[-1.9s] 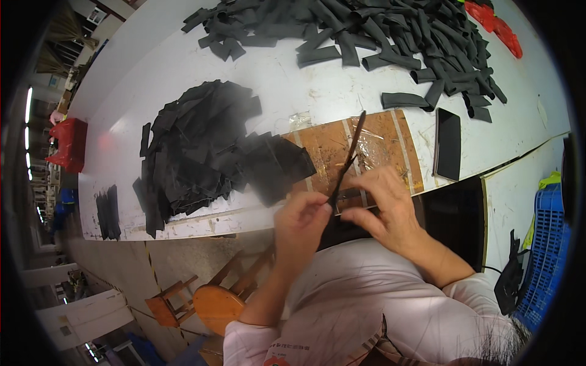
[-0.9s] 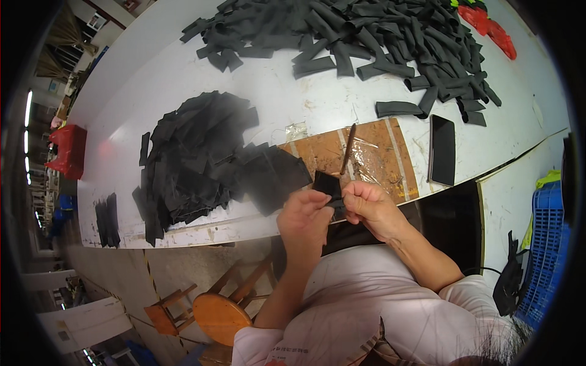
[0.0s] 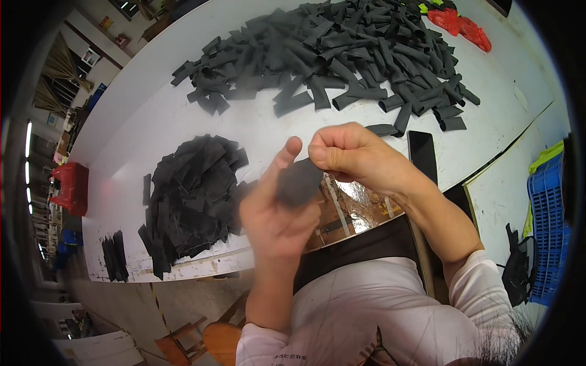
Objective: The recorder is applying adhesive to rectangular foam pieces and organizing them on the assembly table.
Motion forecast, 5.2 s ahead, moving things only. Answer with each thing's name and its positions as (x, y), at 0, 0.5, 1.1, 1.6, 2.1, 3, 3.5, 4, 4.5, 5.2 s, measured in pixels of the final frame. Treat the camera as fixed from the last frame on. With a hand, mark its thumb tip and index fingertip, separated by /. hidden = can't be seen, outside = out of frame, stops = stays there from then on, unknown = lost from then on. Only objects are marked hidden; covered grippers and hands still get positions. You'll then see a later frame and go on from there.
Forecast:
dark gray fabric sleeve: (299, 181) (320, 175) (324, 179) (290, 184) (298, 50) hidden hidden hidden hidden hidden
dark gray fabric sleeve: hidden hidden hidden hidden hidden (281, 208) (321, 223) (324, 230) (327, 222) (326, 227)
left hand: (271, 172)/(291, 148) (309, 179)/(310, 164) (338, 184)/(325, 159) (260, 187)/(267, 175) (285, 197)/(278, 192) (264, 210)/(270, 213) (298, 230)/(293, 222) (303, 235)/(306, 230) (308, 238)/(309, 237) (311, 243)/(313, 236)
right hand: (312, 159)/(323, 171) (329, 179)/(329, 169) (336, 192)/(334, 188) (321, 194)/(330, 188) (317, 59)/(315, 62) (320, 231)/(321, 218) (331, 228)/(333, 222) (347, 230)/(341, 225) (344, 231)/(347, 231) (341, 239)/(340, 235)

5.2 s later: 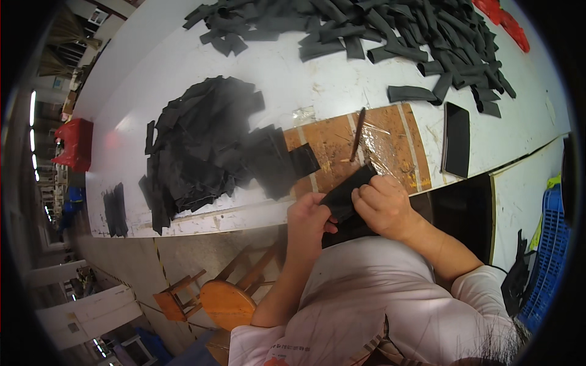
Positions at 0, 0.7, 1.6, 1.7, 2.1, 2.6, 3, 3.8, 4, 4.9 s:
dark gray fabric sleeve: (348, 192) (330, 167) (369, 214) (372, 207) (378, 179) (352, 213) (342, 145) (329, 129) (339, 131) (303, 134)
left hand: (328, 208)/(332, 200) (335, 198)/(333, 200) (356, 235)/(367, 195) (364, 231)/(363, 177) (354, 189)/(355, 174) (339, 179)/(344, 138) (322, 134)/(339, 112) (307, 129)/(318, 104) (318, 133)/(329, 110) (294, 140)/(298, 132)
right hand: (363, 209)/(363, 204) (352, 198)/(349, 189) (367, 198)/(368, 203) (378, 199)/(375, 200) (382, 180)/(385, 181) (382, 176)/(386, 181) (352, 134)/(359, 147) (339, 128)/(346, 136) (345, 125)/(353, 138) (349, 150)/(356, 135)

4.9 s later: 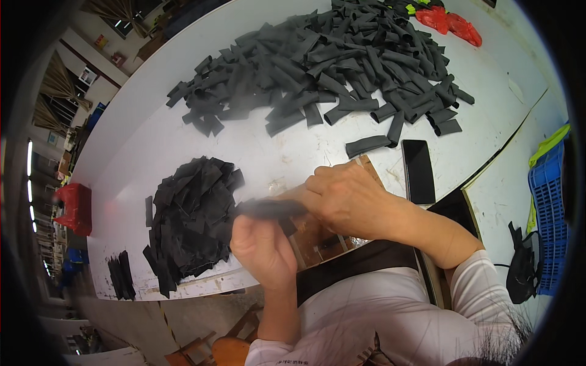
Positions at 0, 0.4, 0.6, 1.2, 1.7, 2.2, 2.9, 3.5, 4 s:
dark gray fabric sleeve: (270, 210) (318, 195) (314, 195) (301, 205) (317, 62) stops
dark gray fabric sleeve: (282, 226) (282, 226) (282, 226) (282, 226) (282, 226) (281, 223) (309, 236) (319, 259) (317, 245)
left hand: (262, 217)/(264, 210) (327, 202)/(322, 195) (325, 204)/(321, 194) (269, 206)/(273, 196) (274, 233)/(257, 232) (288, 228)/(281, 223) (301, 257)/(294, 239) (303, 247)/(306, 237) (310, 261)/(309, 258)
right hand: (310, 214)/(315, 200) (324, 209)/(324, 203) (325, 208)/(326, 205) (317, 215)/(323, 209) (336, 194)/(340, 201) (322, 247)/(329, 249) (312, 239)/(307, 238) (326, 274)/(340, 257) (330, 252)/(329, 234)

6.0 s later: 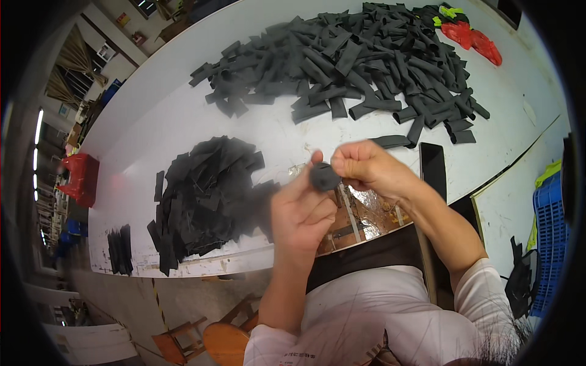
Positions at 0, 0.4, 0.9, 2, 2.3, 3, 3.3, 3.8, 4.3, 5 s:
dark gray fabric sleeve: hidden hidden hidden hidden (274, 208) (308, 212) stops
left hand: (303, 171)/(316, 159) (323, 186)/(320, 168) (343, 184)/(341, 177) (290, 196)/(292, 188) (266, 220)/(256, 217) (291, 219)/(288, 218) (288, 238)/(287, 230) (298, 243)/(294, 235) stops
right hand: (334, 164)/(341, 177) (341, 175)/(342, 180) (346, 193)/(343, 186) (345, 186)/(352, 182) (370, 117)/(366, 123) (305, 220)/(305, 224) (310, 209)/(305, 215) stops

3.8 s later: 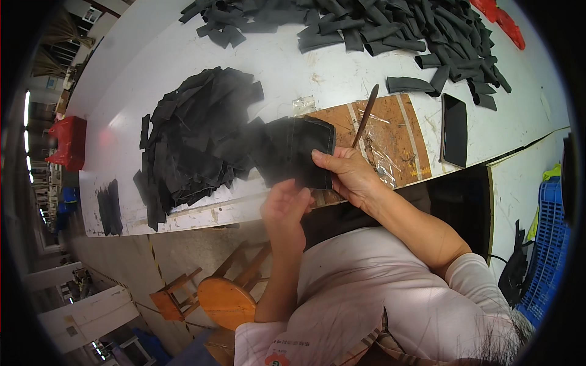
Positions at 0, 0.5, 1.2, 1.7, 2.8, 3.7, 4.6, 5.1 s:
dark gray fabric sleeve: (312, 152) (313, 153) (314, 153) (331, 145) (335, 166) (349, 195) (372, 199) (354, 160)
left hand: (302, 191)/(297, 180) (301, 191)/(301, 182) (303, 188)/(301, 179) (309, 180)/(303, 171) (330, 177)/(322, 158) (343, 237)/(329, 186) (361, 197)/(361, 176) (362, 136)/(342, 90)
right hand: (315, 153)/(309, 157) (317, 153)/(309, 158) (316, 153)/(308, 158) (329, 179)/(353, 176) (343, 172)/(338, 171) (354, 207)/(364, 209) (370, 181)/(379, 179) (389, 103)/(396, 111)

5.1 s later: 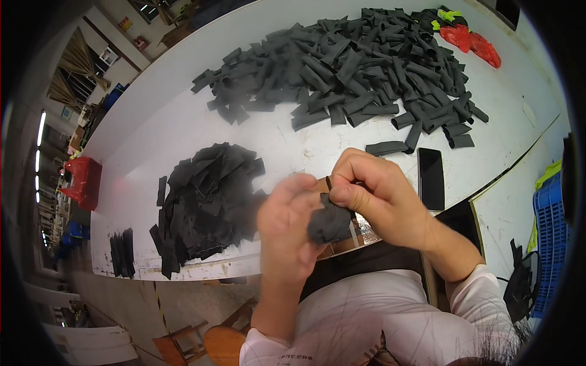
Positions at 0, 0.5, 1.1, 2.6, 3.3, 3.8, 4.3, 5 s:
dark gray fabric sleeve: (330, 222) (330, 188) (334, 190) (319, 188) (319, 189) (345, 133) (363, 89) (363, 89)
dark gray fabric sleeve: hidden hidden hidden hidden hidden (302, 206) (327, 253) (335, 241)
left hand: (317, 210)/(309, 178) (316, 191)/(322, 170) (323, 190)/(318, 174) (291, 186)/(298, 181) (302, 188)/(302, 180) (293, 224)/(289, 222) (317, 258)/(323, 254) (334, 253)/(325, 235)
right hand: (336, 186)/(345, 189) (330, 173)/(340, 188) (336, 179)/(339, 188) (330, 205)/(328, 195) (331, 201)/(334, 198) (343, 203)/(348, 199) (322, 254)/(321, 249) (335, 239)/(335, 238)

